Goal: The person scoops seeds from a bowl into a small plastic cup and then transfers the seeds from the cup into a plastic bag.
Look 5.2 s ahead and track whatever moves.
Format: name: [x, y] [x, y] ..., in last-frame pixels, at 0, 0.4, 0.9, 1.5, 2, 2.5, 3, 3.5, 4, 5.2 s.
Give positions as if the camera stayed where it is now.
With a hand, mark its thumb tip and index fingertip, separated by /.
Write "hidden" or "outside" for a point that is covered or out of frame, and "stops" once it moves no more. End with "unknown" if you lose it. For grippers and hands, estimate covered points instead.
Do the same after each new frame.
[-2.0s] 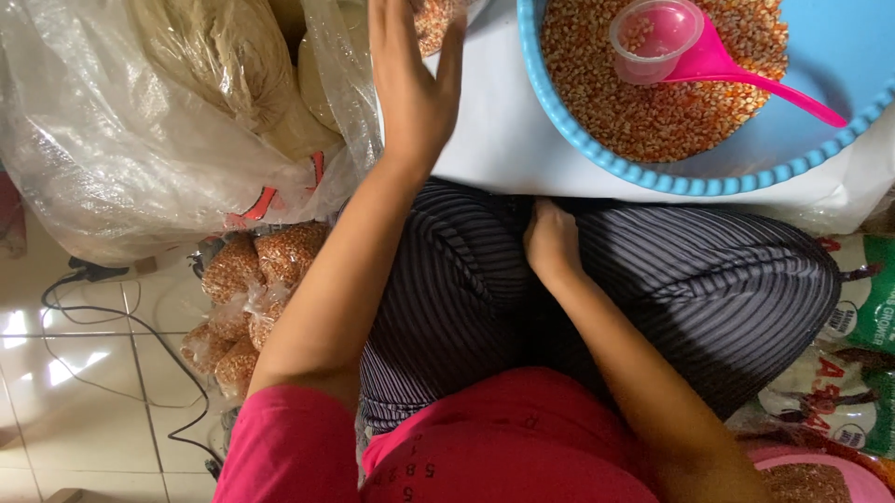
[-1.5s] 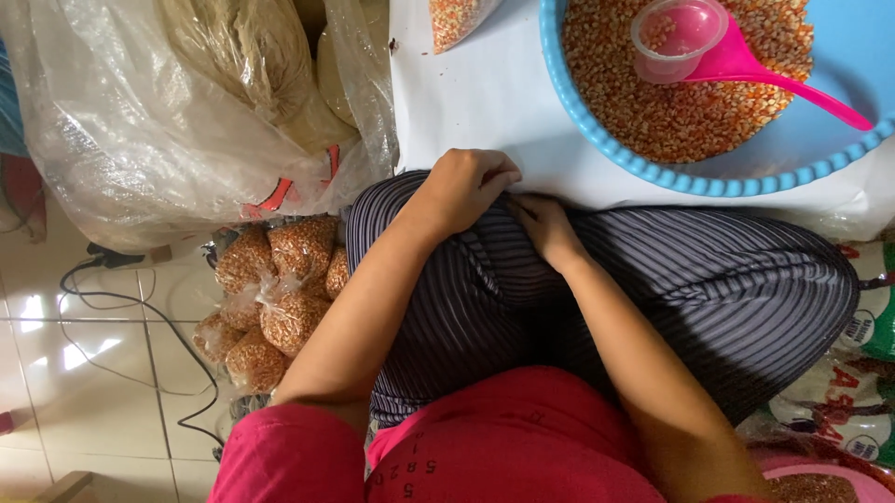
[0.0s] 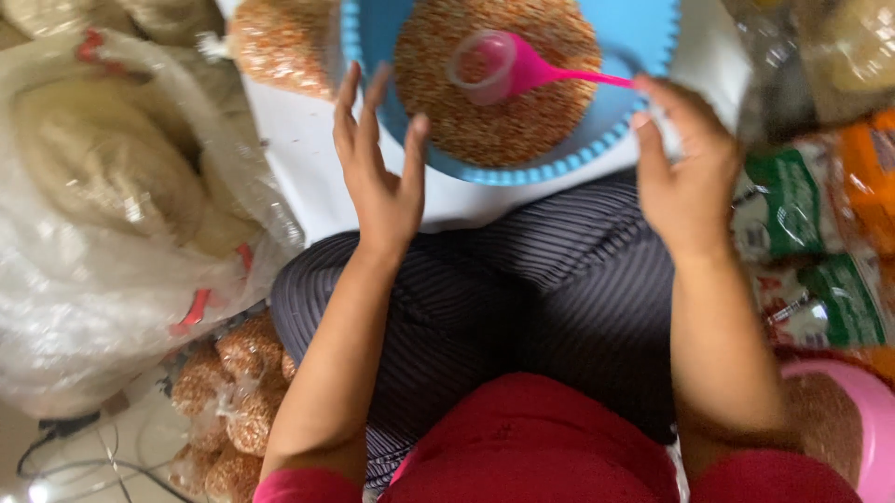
pink plastic scoop: [526, 67] [526, 67] [526, 67] [526, 67] [526, 67] [526, 67] [512, 63] [499, 36] [593, 2] outside
small clear plastic cup: [482, 66] [482, 66] [482, 66] [482, 66] [482, 66] [465, 62] [432, 30] [450, 31] [455, 36] [465, 42]
clear open plastic bag: hidden hidden [718, 291] [796, 252] [505, 267] [477, 294] stops
left hand: [429, 120]/[388, 73] [505, 154]/[489, 123] [502, 150]/[485, 121] [481, 156]/[473, 122] [416, 148]/[405, 119] [431, 90]/outside [415, 59]/outside [433, 72]/outside [428, 84]/[352, 6] [433, 98]/[368, 24]
right hand: [639, 122]/[642, 77] [768, 265]/[790, 239] [703, 293]/[698, 266] [872, 242]/[844, 250] [478, 277]/[482, 266] [486, 72]/[475, 78] [502, 61]/[537, 42] [496, 59]/[502, 59] [614, 13]/outside outside

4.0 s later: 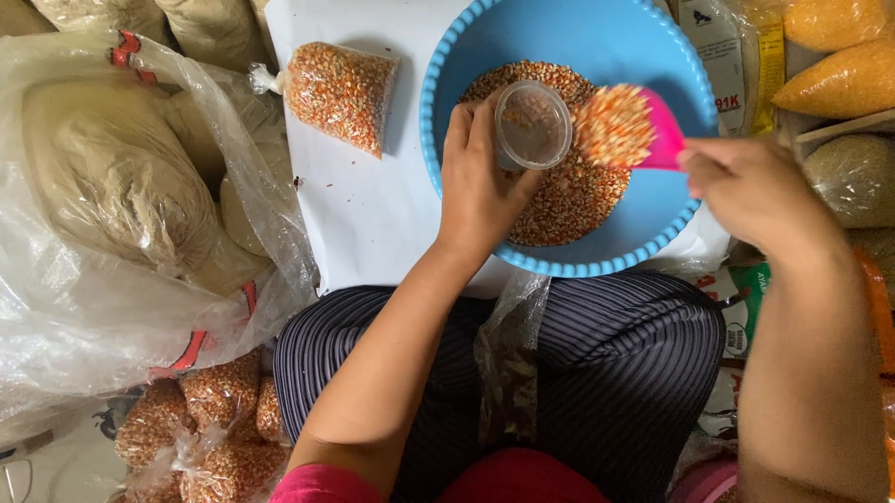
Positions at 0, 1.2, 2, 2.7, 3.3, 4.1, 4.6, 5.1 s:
pink plastic scoop: [640, 133] [641, 67] [585, 156] [619, 101] [611, 94] [573, 178] [628, 103] [618, 98]
left hand: [534, 168]/[503, 95] [531, 179]/[504, 110] stops
right hand: [693, 156]/[689, 141] [707, 112]/[711, 73] [621, 172]/[599, 167] [677, 141]/[675, 114] [672, 124]/[662, 102] [602, 187]/[588, 196] [690, 142]/[683, 109] [681, 141]/[671, 106]

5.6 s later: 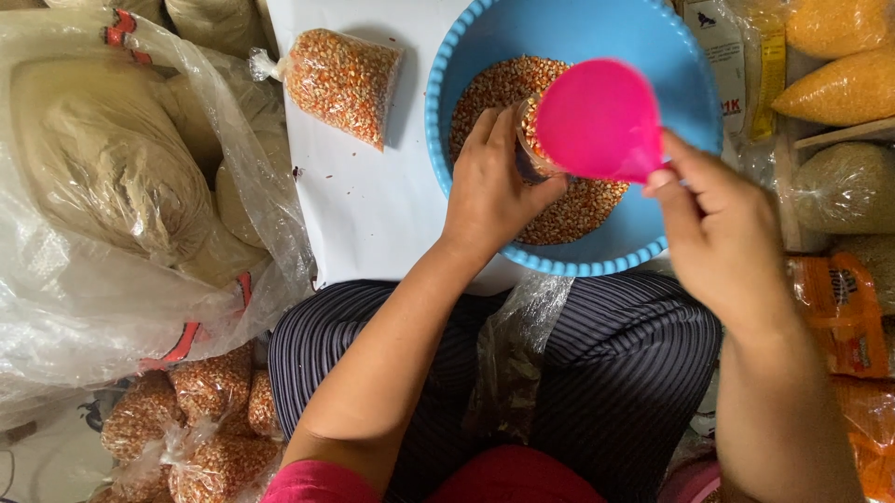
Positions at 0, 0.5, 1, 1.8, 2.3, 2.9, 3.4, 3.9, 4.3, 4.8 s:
pink plastic scoop: [606, 126] [605, 94] [647, 91] [530, 138] stops
small clear plastic cup: [537, 142] [556, 145] [557, 142] [575, 154] [575, 172] [565, 204] stops
clear open plastic bag: [513, 358] [513, 358] [513, 358] [513, 358] [513, 358] [518, 347] [526, 366] [534, 455] [555, 459] [560, 368]
left hand: [562, 183]/[516, 110] [557, 185]/[534, 116] [564, 185]/[543, 109] [575, 193]/[556, 122] [555, 221]/[540, 147] [518, 290]/[519, 264] [521, 334]/[527, 277] [520, 418]/[534, 407] [512, 390]/[520, 386] [504, 345]/[542, 295]
right hand: [661, 177]/[650, 126] [655, 134]/[655, 92] [698, 143]/[703, 100] [610, 180]/[640, 117] [554, 198]/[580, 151] [587, 301]/[582, 298] [562, 318]/[563, 313] [583, 428]/[581, 430] [605, 452]/[600, 451] [575, 394]/[586, 401]

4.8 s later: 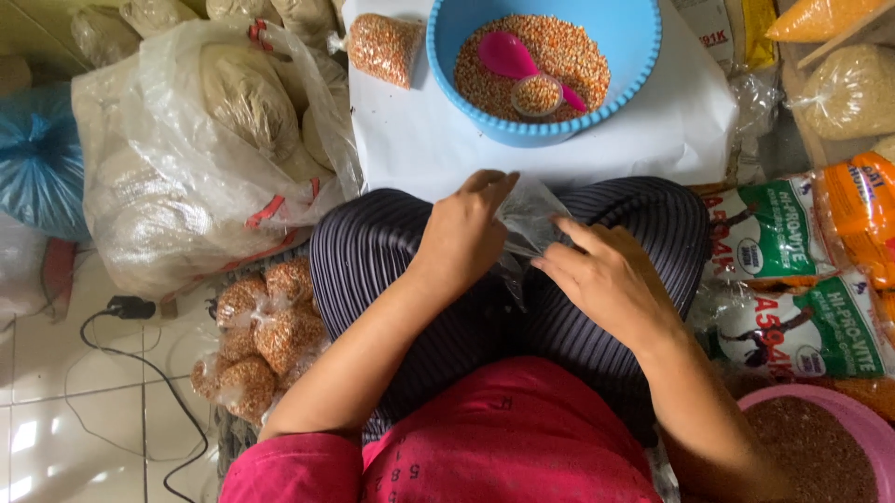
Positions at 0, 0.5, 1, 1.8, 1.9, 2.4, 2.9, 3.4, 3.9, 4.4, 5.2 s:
pink plastic scoop: [515, 61] [515, 61] [515, 61] [515, 61] [515, 61] [515, 61] [515, 61] [515, 61] [515, 61] [555, 79] [586, 16]
small clear plastic cup: [537, 96] [537, 96] [564, 112] [484, 3] [461, 26] [438, 79] [415, 53] [406, 43] [563, 10] [518, 59] [517, 69]
clear open plastic bag: [523, 231] [501, 197] [428, 98] [441, 107] [436, 109] [422, 114] [401, 76] [406, 77] [403, 35] [406, 57] [406, 57]
left hand: [481, 219]/[514, 177] [453, 190]/[487, 149] [371, 111]/[393, 43] [394, 95]/[406, 36] [398, 94]/[409, 34] [408, 105]/[412, 54] [398, 74]/[389, 22] [391, 78]/[385, 31] [499, 71]/[485, 16] [537, 92]/[496, 22] [521, 104]/[484, 37]
right hand: [538, 255]/[550, 263] [541, 225]/[540, 210] [578, 134]/[554, 72] [463, 54]/outside [446, 63]/outside [465, 108]/[425, 27] [448, 70]/[415, 20] [420, 23]/outside [565, 57]/outside [571, 77]/[570, 64] [626, 17]/[615, 5]

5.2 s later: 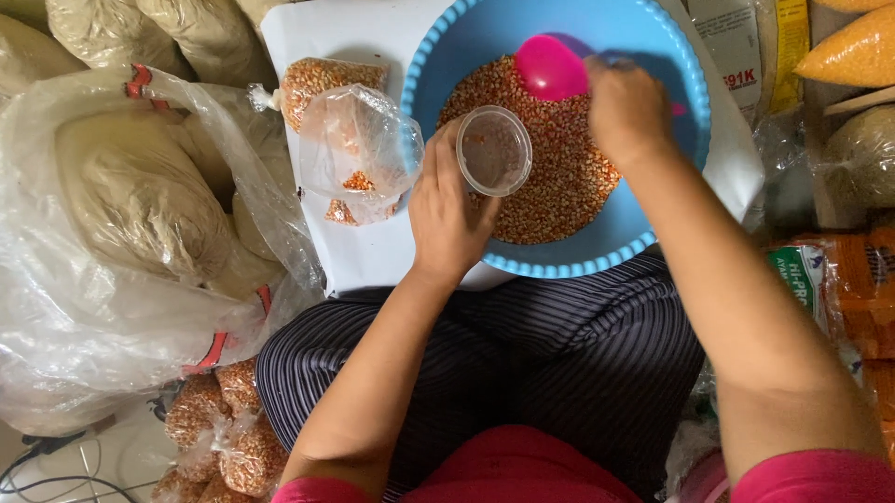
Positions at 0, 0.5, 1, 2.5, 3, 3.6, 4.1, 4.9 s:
pink plastic scoop: [559, 70] [557, 171] [583, 122] [540, 190] [586, 121] [546, 129] [597, 74] [589, 136]
small clear plastic cup: [491, 152] [501, 156] [504, 155] stops
left hand: [497, 185]/[451, 128] [507, 186]/[462, 130] [511, 182]/[461, 132] [522, 193]/[454, 134] [514, 193]/[454, 133] [508, 192]/[458, 131] [516, 191]/[455, 132] [516, 189]/[455, 130]
right hand: [605, 75]/[592, 59] [591, 165]/[573, 162] [652, 148]/[637, 117] [570, 188]/[569, 185] [657, 148]/[650, 124] [622, 151]/[612, 129] [667, 94]/[660, 80] [660, 155]/[649, 126]

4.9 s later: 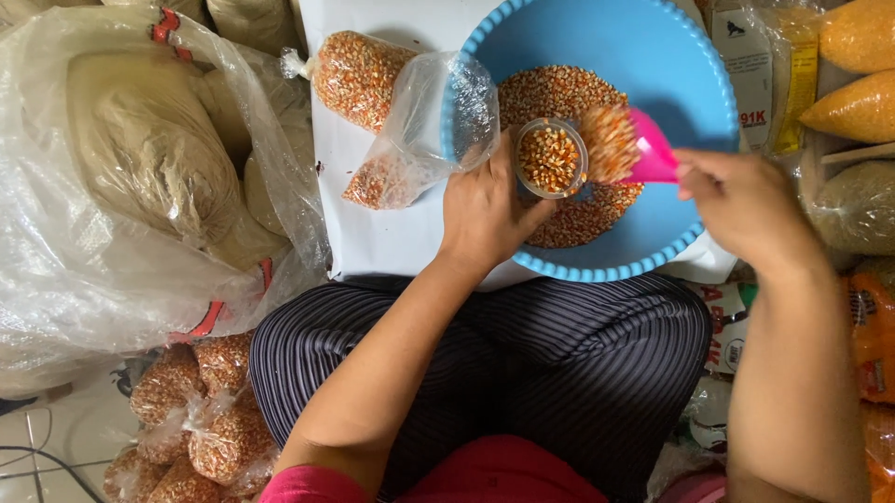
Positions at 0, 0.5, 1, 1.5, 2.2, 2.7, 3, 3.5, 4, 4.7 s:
pink plastic scoop: [632, 148] [624, 138] [640, 119] [610, 136] [614, 138] [501, 155] [501, 155] [501, 155] hidden hidden
small clear plastic cup: [548, 159] [550, 162] [549, 158] [546, 161] [549, 164] [561, 184] [585, 178] [499, 87] [433, 119] [387, 114]
clear open plastic bag: [424, 131] [424, 131] [424, 131] [424, 131] [424, 131] [424, 131] [424, 131] [420, 136] [399, 139] [386, 162]
left hand: [548, 192]/[502, 126] [545, 192]/[500, 129] [544, 194]/[502, 125] [551, 195]/[504, 131] [553, 200]/[508, 131] [570, 231]/[532, 152] [558, 247]/[545, 154] [426, 138]/[400, 105] [404, 156]/[383, 85] [383, 148]/[354, 75]
right hand: [690, 176]/[680, 149] [689, 180]/[675, 146] [699, 174]/[699, 123] [652, 190]/[663, 142] [655, 189]/[664, 147] [548, 231]/[597, 141] [542, 217]/[585, 126] [478, 136]/[487, 13] [469, 143]/[409, 50] [407, 91]/[339, 55]

